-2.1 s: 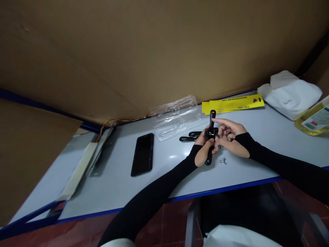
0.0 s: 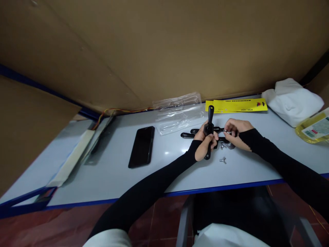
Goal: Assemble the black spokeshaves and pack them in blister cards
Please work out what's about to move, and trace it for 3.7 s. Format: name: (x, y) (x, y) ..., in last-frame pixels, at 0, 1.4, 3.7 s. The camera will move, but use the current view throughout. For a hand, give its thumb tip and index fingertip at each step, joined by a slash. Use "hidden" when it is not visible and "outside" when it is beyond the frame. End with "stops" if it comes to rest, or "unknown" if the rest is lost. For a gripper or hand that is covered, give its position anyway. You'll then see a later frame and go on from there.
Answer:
black spokeshave: (209, 131) (204, 122) (209, 136)
slotted steel blade: hidden (225, 127) (237, 139)
small black cap plate: (210, 129) (230, 123) hidden
left hand: (217, 134)/(212, 116) (206, 130)/(203, 111) (140, 112)/(141, 106)
right hand: (224, 135)/(226, 133) (223, 126)/(231, 126) unknown

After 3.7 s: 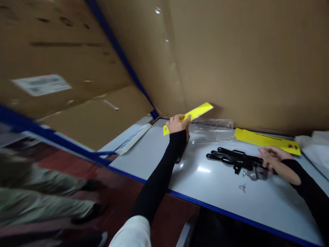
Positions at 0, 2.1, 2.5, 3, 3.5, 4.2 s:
black spokeshave: hidden (233, 158) (233, 159) (232, 160) (245, 147) (254, 159)
yellow backing card: (191, 116) (266, 138) (261, 139) (264, 141) stops
clear plastic blister: hidden (228, 158) (227, 164) (227, 165) (243, 140) (253, 160)
left hand: (188, 123)/(190, 120) (231, 157)/(238, 150) (231, 166)/(239, 152) (230, 168)/(242, 155) (221, 141)/(236, 148) (248, 174)/(251, 160)

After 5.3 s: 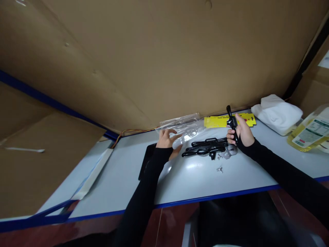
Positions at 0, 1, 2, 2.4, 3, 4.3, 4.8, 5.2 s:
black spokeshave: (233, 123) (226, 128) (221, 133) (221, 133) (219, 135) (214, 148) (209, 147) (214, 152)
clear plastic blister: (180, 130) (188, 132) (181, 133) (180, 128) (179, 123) (179, 128) stops
left hand: (181, 144)/(183, 137) (186, 141)/(182, 135) (165, 139)/(167, 134) unknown
right hand: (238, 107)/(231, 125) (225, 117)/(225, 130) (217, 127)/(222, 136) (218, 129)/(222, 137) (216, 131)/(222, 138) (217, 143)/(220, 134) (213, 148)/(211, 150) (212, 151)/(216, 157)

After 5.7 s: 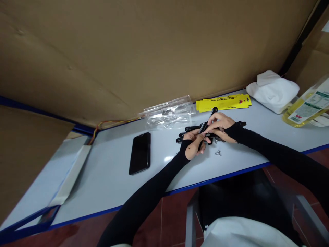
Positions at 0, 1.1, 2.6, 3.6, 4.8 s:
right hand: (209, 130)/(206, 133) (215, 134)/(214, 138) (215, 133)/(204, 127) (214, 135)/(210, 137) (208, 128)/(209, 129)

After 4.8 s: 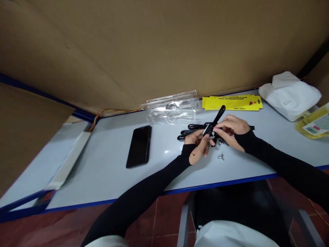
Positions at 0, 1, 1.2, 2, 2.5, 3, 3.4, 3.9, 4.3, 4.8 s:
black spokeshave: (210, 130) (211, 130) (210, 129) (210, 129) (208, 128) (211, 129) (208, 128) (209, 127) (203, 125) (212, 141)
slotted steel blade: hidden hidden hidden hidden (211, 131) (212, 132) (210, 129) (217, 129) (232, 134) (234, 133)
small black cap plate: hidden hidden hidden hidden (213, 129) (219, 128) (226, 127) hidden hidden hidden
silver thumb screw: (213, 133) hidden hidden hidden (224, 138) hidden hidden hidden hidden hidden
left hand: (212, 133)/(212, 133) (213, 133)/(213, 135) (212, 133)/(212, 135) (213, 133)/(212, 133) (210, 129)/(209, 131) (211, 132)/(212, 133) (210, 130)/(210, 134) (209, 131)/(211, 135) (203, 127)/(204, 129) (206, 140)/(209, 137)
right hand: (214, 130)/(214, 130) (212, 139)/(210, 135) (217, 135)/(211, 136) (216, 131)/(211, 134) (224, 135)/(225, 137) (214, 132)/(223, 128) (225, 129)/(230, 124) (216, 130)/(223, 127) (231, 130)/(234, 130) (231, 130)/(234, 130)

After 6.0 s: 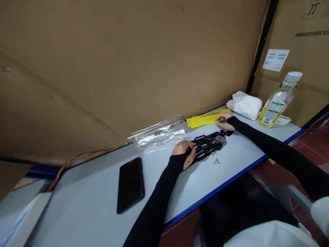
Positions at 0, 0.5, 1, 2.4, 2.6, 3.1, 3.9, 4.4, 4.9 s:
black spokeshave: (200, 140) (201, 141) (200, 137) (196, 133) (190, 135) (190, 140) (196, 140) (198, 140) (201, 137)
slotted steel blade: (220, 140) (220, 140) (220, 140) (220, 140) (220, 140) (220, 140) (219, 140) (215, 132) (204, 139)
small black cap plate: hidden hidden hidden (209, 131) (205, 137) (209, 130) (210, 132) (210, 132) hidden
left hand: (195, 147)/(197, 147) (192, 144)/(193, 143) (179, 139)/(176, 137) (197, 133)/(196, 138) (193, 136)/(191, 137) (192, 139)/(190, 141) (196, 147)/(195, 139) (198, 144)/(195, 142) (205, 141)/(196, 142)

